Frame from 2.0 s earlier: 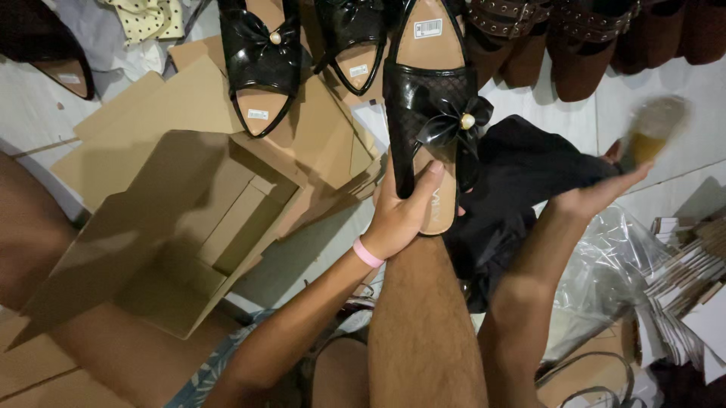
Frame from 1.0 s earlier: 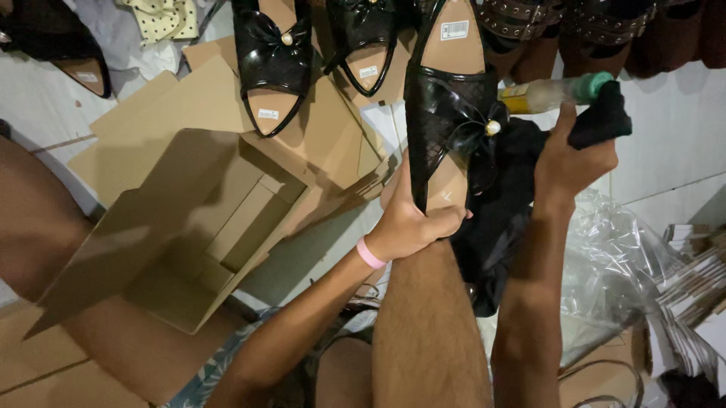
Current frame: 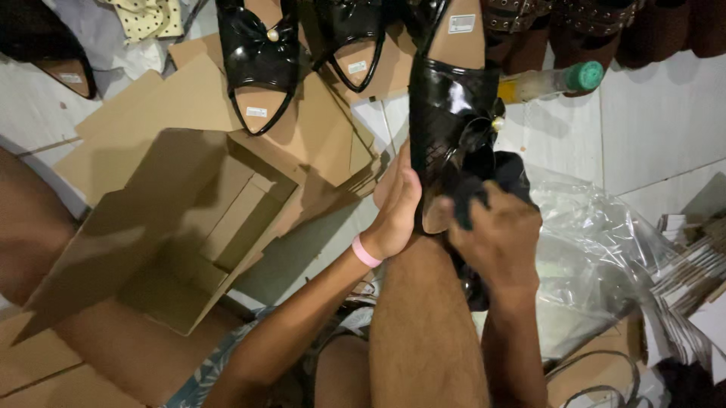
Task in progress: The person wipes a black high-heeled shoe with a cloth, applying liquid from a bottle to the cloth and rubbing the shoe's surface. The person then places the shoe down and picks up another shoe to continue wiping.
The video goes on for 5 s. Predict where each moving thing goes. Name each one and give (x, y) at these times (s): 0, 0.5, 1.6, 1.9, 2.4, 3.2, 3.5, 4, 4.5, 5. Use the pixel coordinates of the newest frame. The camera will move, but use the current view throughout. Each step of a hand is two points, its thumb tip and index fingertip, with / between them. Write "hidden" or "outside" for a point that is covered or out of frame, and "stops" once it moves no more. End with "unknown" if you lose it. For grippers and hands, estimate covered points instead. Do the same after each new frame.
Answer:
right hand: (448, 202)/(467, 204) (447, 200)/(468, 212) (448, 202)/(461, 208) (455, 203)/(470, 209) (454, 197)/(461, 208) (463, 195)/(462, 215) (469, 194)/(466, 215) (471, 193)/(469, 216) (454, 195)/(465, 203) (446, 200)/(469, 214)

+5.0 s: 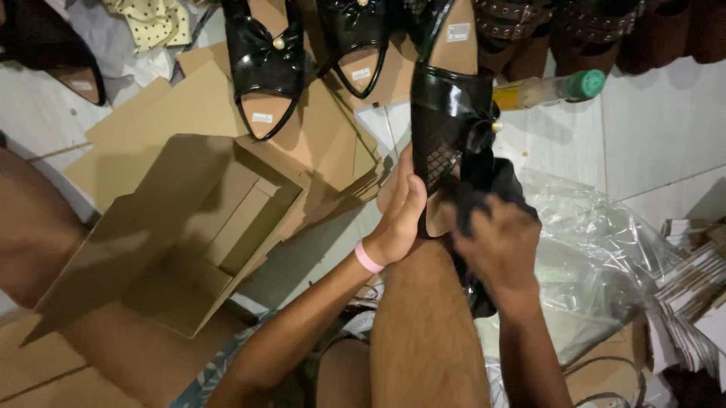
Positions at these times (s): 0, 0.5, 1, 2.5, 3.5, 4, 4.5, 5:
right hand: (448, 205)/(471, 219) (451, 209)/(473, 226) (447, 213)/(474, 232) (444, 200)/(457, 198) (450, 196)/(462, 196) (455, 205)/(467, 211) (451, 204)/(465, 206) (454, 199)/(468, 204)

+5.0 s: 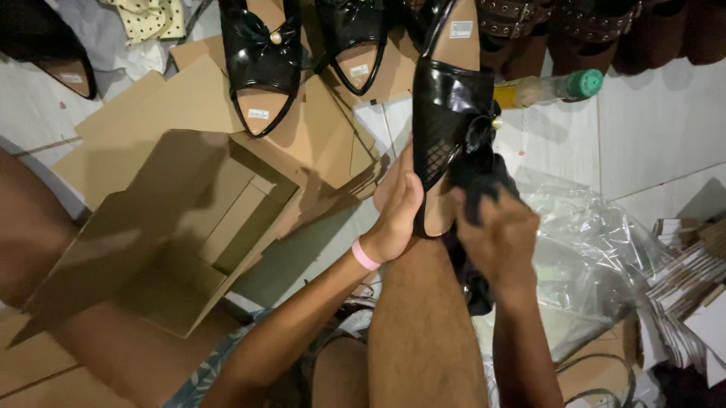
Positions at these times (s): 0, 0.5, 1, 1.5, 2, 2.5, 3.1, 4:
right hand: (452, 197)/(465, 203) (466, 197)/(468, 198) (462, 194)/(465, 211) (445, 197)/(456, 197) (441, 198)/(460, 201) (446, 205)/(467, 210) (446, 194)/(473, 209) (449, 194)/(459, 189)

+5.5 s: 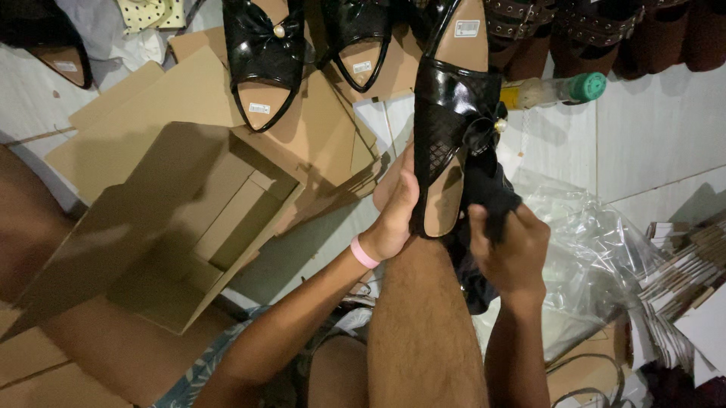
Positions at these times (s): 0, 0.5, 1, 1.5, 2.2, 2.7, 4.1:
black cloth: (490, 198) (486, 203) (491, 196) (483, 197) (510, 190) (500, 192) (506, 186)
clear bottle with green cap: (549, 92) (549, 92) (549, 92) (549, 92) (549, 92) (549, 84) (566, 107)
left hand: (405, 172)/(432, 124) (406, 174)/(431, 123) (409, 178)/(432, 126) (400, 177)/(428, 131) (451, 183)/(436, 139) (433, 212)/(437, 129) (408, 185)/(438, 144)
right hand: (474, 204)/(479, 194) (456, 209)/(463, 210) (466, 203)/(471, 207) (452, 209)/(474, 213) (575, 131)/(607, 119) (539, 86)/(584, 71) (593, 99)/(619, 93)

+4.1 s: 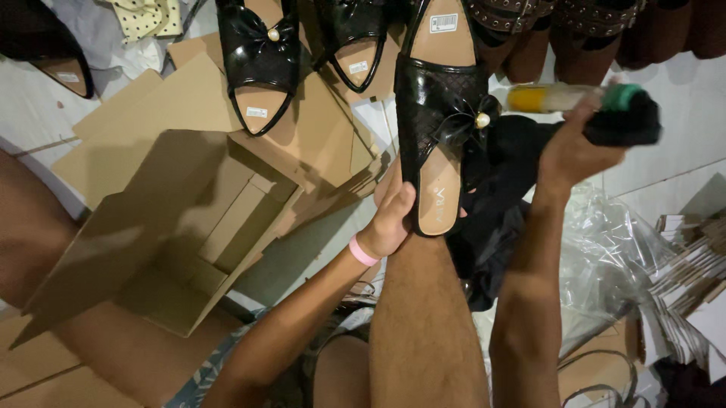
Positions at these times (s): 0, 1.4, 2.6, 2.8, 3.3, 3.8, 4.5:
black cloth: (510, 181) (490, 199) (484, 193) (485, 181) (488, 185) (489, 188) (488, 195)
clear bottle with green cap: (569, 99) (551, 89) stops
left hand: (407, 183)/(438, 141) (410, 170)/(427, 122) (404, 171)/(428, 123) (399, 168)/(433, 128) (397, 169)/(427, 128) (399, 169)/(438, 137) (384, 166)/(428, 133)
right hand: (598, 90)/(625, 83) (452, 213)/(461, 213) (458, 234)/(463, 223) (461, 201)/(476, 198) (450, 212)/(465, 204) (444, 209)/(463, 213) (431, 217)/(441, 210)

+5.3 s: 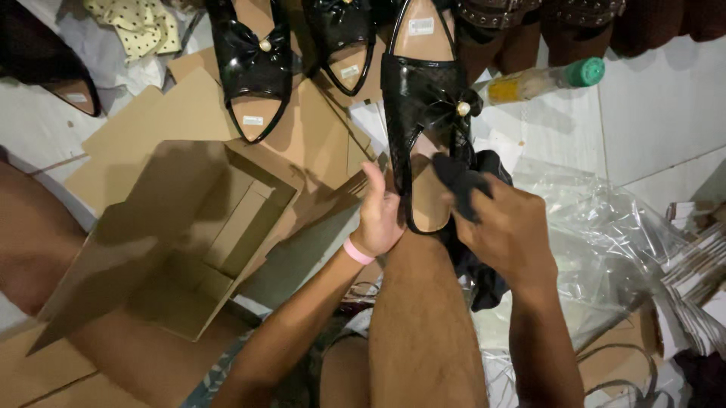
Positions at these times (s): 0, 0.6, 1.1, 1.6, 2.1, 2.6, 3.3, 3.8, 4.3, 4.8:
black bow sandal with pearl: (424, 104) (427, 104) (436, 103) (428, 104) (437, 102) (438, 105) (450, 103) (473, 113) (460, 107) (399, 122)
black cloth: (474, 187) (482, 193) (480, 193) (477, 194) (485, 199) (507, 218) (503, 214) (542, 158) (519, 149) (510, 208)
left hand: (365, 165)/(421, 150) (369, 165)/(424, 140) (371, 166)/(428, 132) (378, 166)/(425, 130) (380, 171)/(424, 132) (410, 176)/(427, 136) (426, 205)/(445, 161) (426, 203)/(437, 158) (437, 202)/(448, 153) (391, 184)/(395, 187)
right hand: (452, 198)/(464, 191) (468, 211)/(480, 207) (460, 217)/(472, 214) (460, 245)/(465, 232) (461, 251)/(466, 238) (532, 213)/(532, 208) (523, 207)/(515, 209) (464, 179)/(553, 136) (435, 177)/(515, 120) (603, 185)/(621, 193)

